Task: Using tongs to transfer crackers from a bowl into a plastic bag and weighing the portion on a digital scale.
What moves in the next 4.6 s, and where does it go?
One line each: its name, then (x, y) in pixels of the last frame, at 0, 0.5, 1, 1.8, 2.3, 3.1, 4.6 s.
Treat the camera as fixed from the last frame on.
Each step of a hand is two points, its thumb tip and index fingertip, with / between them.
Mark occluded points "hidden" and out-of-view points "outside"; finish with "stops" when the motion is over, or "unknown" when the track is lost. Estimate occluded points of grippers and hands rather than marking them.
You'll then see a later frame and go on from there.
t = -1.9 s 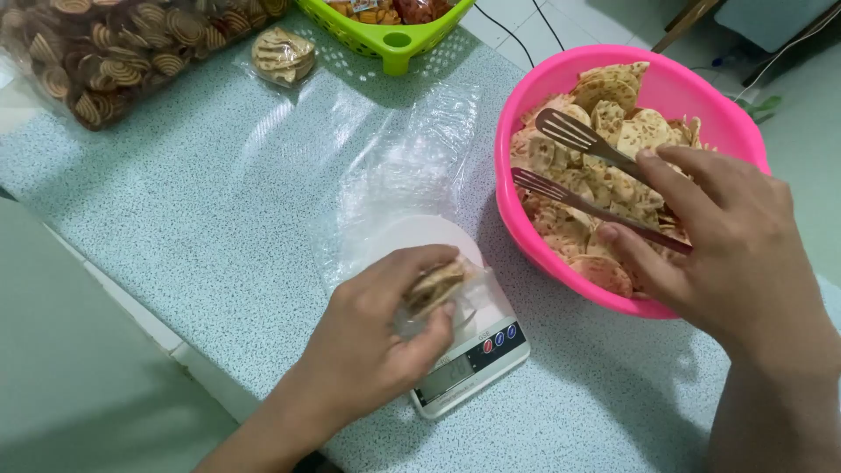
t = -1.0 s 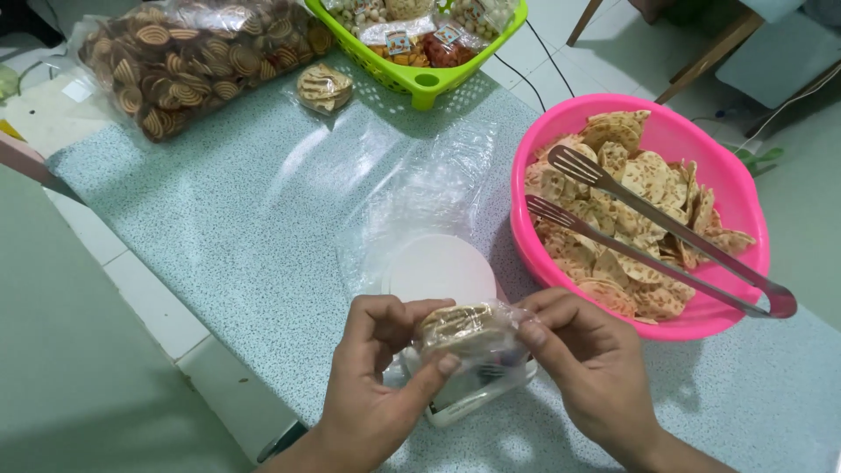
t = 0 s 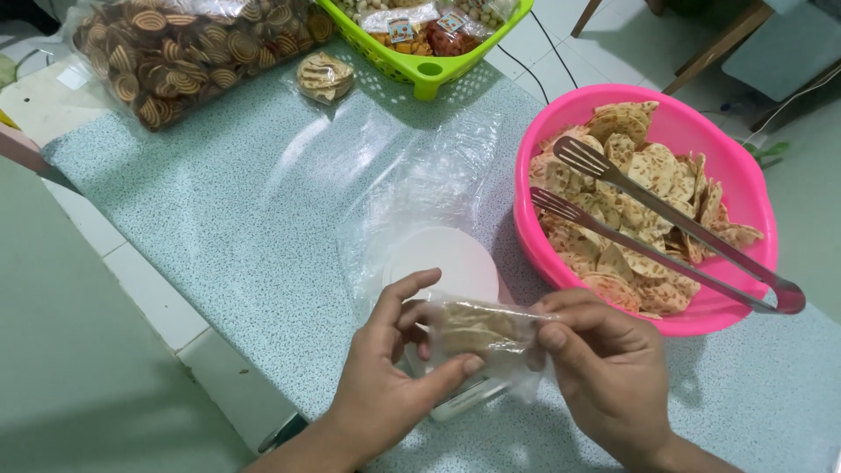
clear packet of round crackers: (480, 335) (480, 315) (462, 321) (443, 272) (443, 272) (446, 275) (300, 211)
left hand: (478, 368)/(441, 277) (458, 353)/(428, 309) (472, 370)/(458, 300) (369, 338)/(394, 269) (319, 322)/(312, 305) (439, 307)/(444, 278) (283, 252)/(278, 202)
right hand: (549, 337)/(546, 329) (513, 351)/(529, 258) (488, 369)/(490, 304) (706, 229)/(736, 213) (656, 227)/(692, 209) (654, 241)/(692, 227) (584, 265)/(608, 230)

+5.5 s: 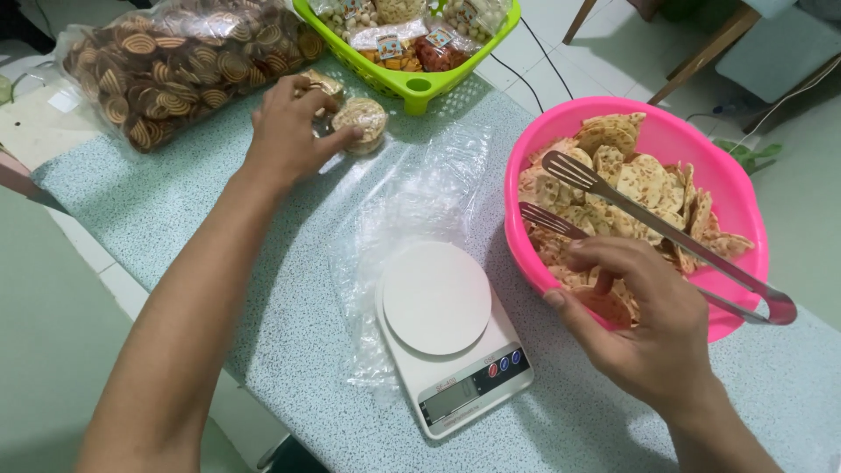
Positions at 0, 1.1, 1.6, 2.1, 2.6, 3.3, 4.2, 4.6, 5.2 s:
small clear plastic bag: hidden hidden (401, 175) (454, 287) (452, 294) (436, 276) (458, 271) (455, 292) (482, 302)
left hand: (361, 132)/(338, 110) (408, 207)/(393, 198) (364, 118)/(348, 114) (534, 357)/(521, 371) (483, 371)/(468, 368) (481, 363)/(482, 348) (449, 352)/(436, 352) (470, 359)/(475, 352) (455, 349)/(410, 362)
right hand: (553, 298)/(573, 259) (544, 300)/(565, 261) (541, 297)/(560, 256) (535, 365)/(542, 346) (535, 360)/(535, 348) (503, 358)/(501, 352) (489, 338)/(507, 336) (502, 357)/(498, 349) (487, 353)/(517, 360)

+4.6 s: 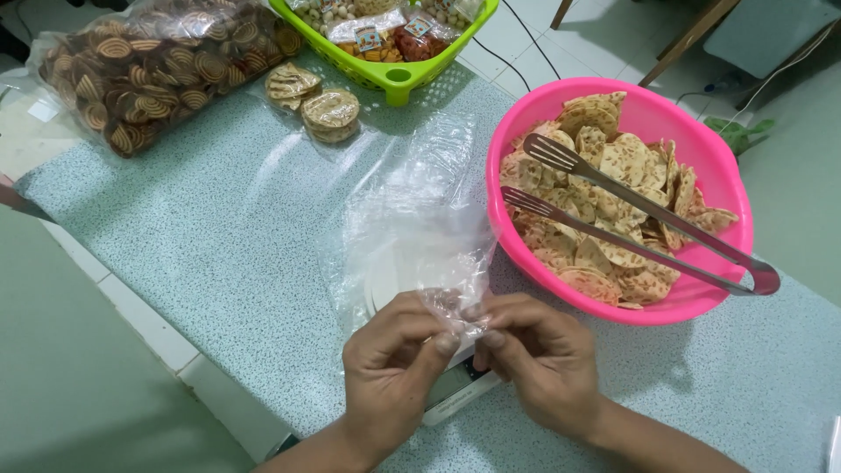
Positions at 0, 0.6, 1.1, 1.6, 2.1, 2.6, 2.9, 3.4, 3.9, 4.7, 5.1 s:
metal tongs: (644, 229) (644, 229) (644, 229) (644, 229) (644, 229) (644, 229) (644, 229) (645, 227) (736, 172) (803, 204) (780, 215)
small clear plastic bag: (440, 276) (469, 285) (458, 292) (481, 294) (465, 307) (470, 294) (467, 345) (435, 298) (405, 313) (414, 334) (425, 341)
left hand: (456, 340)/(461, 333) (442, 332)/(398, 346) (441, 350)/(436, 349) (444, 326)/(421, 330) (464, 339)/(439, 351) (468, 391)/(407, 278) (475, 357)/(468, 288) (421, 332)/(397, 247) (401, 333)/(396, 297) (406, 353)/(400, 299) (408, 348)/(405, 319)
right hand: (490, 338)/(486, 331) (476, 335)/(506, 341) (479, 351)/(486, 333) (473, 325)/(487, 323) (472, 353)/(492, 353) (512, 311)/(539, 316) (520, 342)/(521, 342) (659, 289)/(719, 215) outside/(824, 133) outside outside/(837, 179)

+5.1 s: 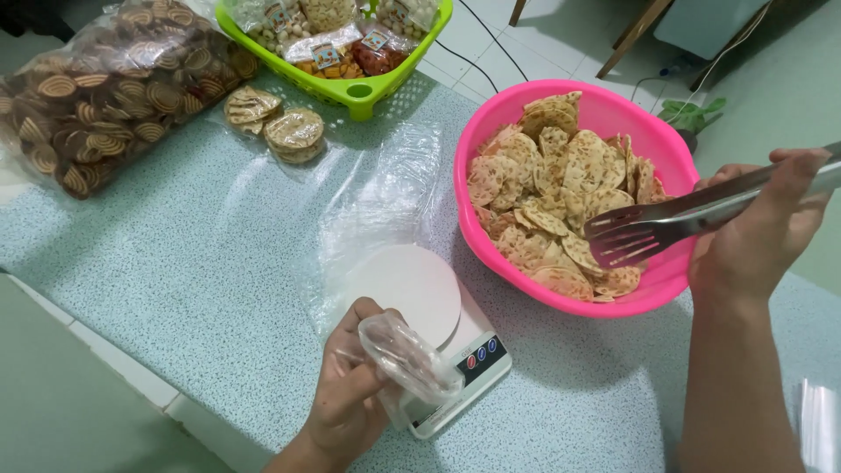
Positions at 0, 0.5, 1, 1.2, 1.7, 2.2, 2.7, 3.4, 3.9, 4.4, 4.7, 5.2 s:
metal tongs: (729, 201) (735, 203) (735, 171) (738, 169) (699, 216) (610, 254) (630, 238) (666, 247) (654, 279) (636, 278) (652, 272) (660, 265)
small clear plastic bag: (407, 360) (409, 337) (436, 350) (434, 362) (466, 369) (459, 377) (438, 378) (429, 340) (420, 350) (437, 361) (452, 353) (453, 356)
small stack of round crackers: hidden hidden hidden hidden (564, 315) (505, 390) (466, 358) (458, 318) (405, 348) (415, 367) (429, 365) (435, 375)
left hand: (392, 369)/(386, 340) (395, 339)/(372, 318) (427, 353)/(406, 341) (421, 355)/(396, 342) (458, 370)/(434, 347) (496, 408)/(469, 345) (465, 382)/(436, 366) (442, 351)/(426, 318) (472, 383)/(432, 319) (444, 363)/(415, 301) (420, 335)/(454, 321) (481, 391)/(470, 331)
right hand: (813, 155)/(777, 162) (817, 165)/(756, 161) (741, 155)/(734, 145) (758, 151)/(743, 142) (766, 172)/(688, 163) (631, 223)/(587, 199) (677, 216)/(627, 187) (690, 238)/(685, 192) (634, 288)/(644, 236) (572, 313)/(594, 260) (616, 281)/(630, 237) (620, 282)/(632, 231)

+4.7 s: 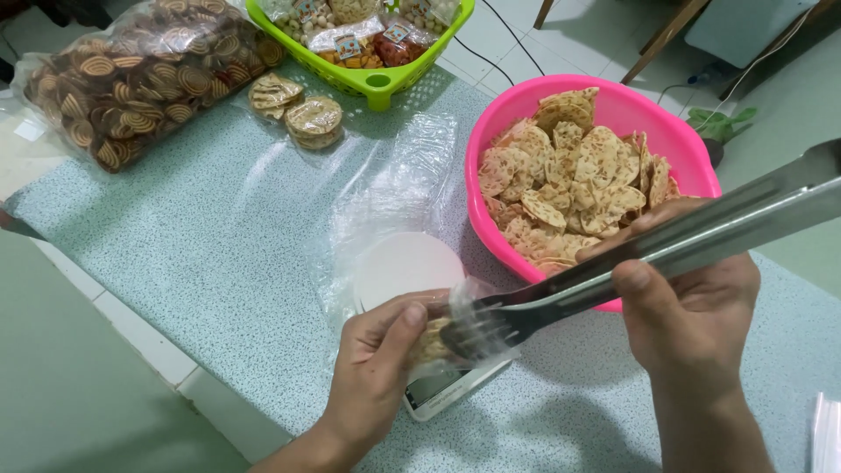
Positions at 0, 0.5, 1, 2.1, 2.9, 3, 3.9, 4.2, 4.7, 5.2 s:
metal tongs: (657, 256) (664, 249) (659, 264) (724, 171) (727, 201) (726, 183) (708, 211) (683, 246) (640, 267) (605, 271)
small clear plastic bag: (453, 331) (454, 332) (451, 336) (444, 323) (432, 301) (431, 301) (445, 310) (450, 322) (417, 308) (396, 295)
small stack of round crackers: (431, 342) (436, 349) (432, 354) (417, 340) (421, 324) (420, 325) (432, 334) (443, 346) hidden hidden
few speckled crackers: hidden hidden hidden hidden hidden hidden (509, 246) (477, 294) (410, 284) (386, 268)
left hand: (423, 311)/(458, 302) (479, 367)/(473, 310) (418, 314)/(460, 312) (386, 307)/(415, 305) (402, 313)/(397, 296) (403, 313)/(397, 299) (418, 315)/(418, 302) (434, 322)/(422, 322) (417, 315)/(431, 297) (419, 317)/(420, 286)
right hand: (620, 265)/(638, 223) (625, 266)/(640, 217) (620, 279)/(645, 234) (768, 160)/(789, 142) (700, 200)/(770, 162) (746, 175)/(799, 157) (789, 191)/(781, 175) (737, 234)/(748, 199) (641, 265)/(670, 239) (604, 272)/(639, 257)

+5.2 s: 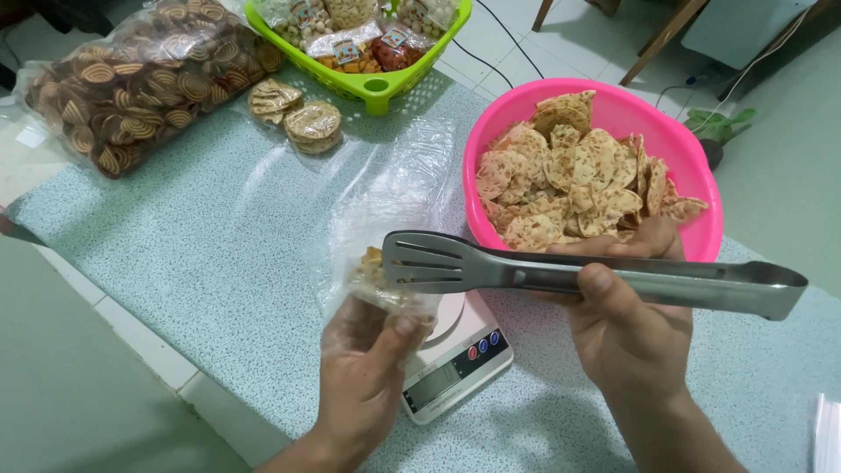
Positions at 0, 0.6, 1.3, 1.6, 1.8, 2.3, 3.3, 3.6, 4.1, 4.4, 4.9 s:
metal tongs: (594, 275) (665, 277) (662, 262) (647, 273) (646, 287) (641, 273) (708, 179) (694, 181) (726, 177) (724, 180) (774, 190)
small clear plastic bag: (389, 300) (440, 358) (433, 334) (419, 340) (428, 365) (423, 342) (394, 310) (385, 308) (406, 297) (416, 315) (422, 329)
few speckled crackers: (378, 273) (445, 345) (451, 308) (428, 328) (439, 361) (418, 344) (418, 330) (422, 325) (429, 316) (432, 329) (436, 351)
left hand: (412, 322)/(413, 290) (472, 369)/(456, 383) (466, 362)/(473, 329) (448, 351)/(445, 313) (437, 382)/(457, 335) (464, 362)/(456, 316) (386, 325)/(368, 285) (366, 319)/(385, 284) (390, 325)/(418, 306) (406, 322)/(430, 306) (417, 330)/(426, 296)
right hand: (593, 276)/(627, 261) (665, 288)/(694, 230) (695, 247)/(717, 215) (648, 274)/(672, 234) (660, 280)/(676, 237) (631, 274)/(656, 227) (758, 156)/(783, 148) (752, 158)/(778, 146) (773, 158)/(825, 138) (775, 163)/(837, 135) outside

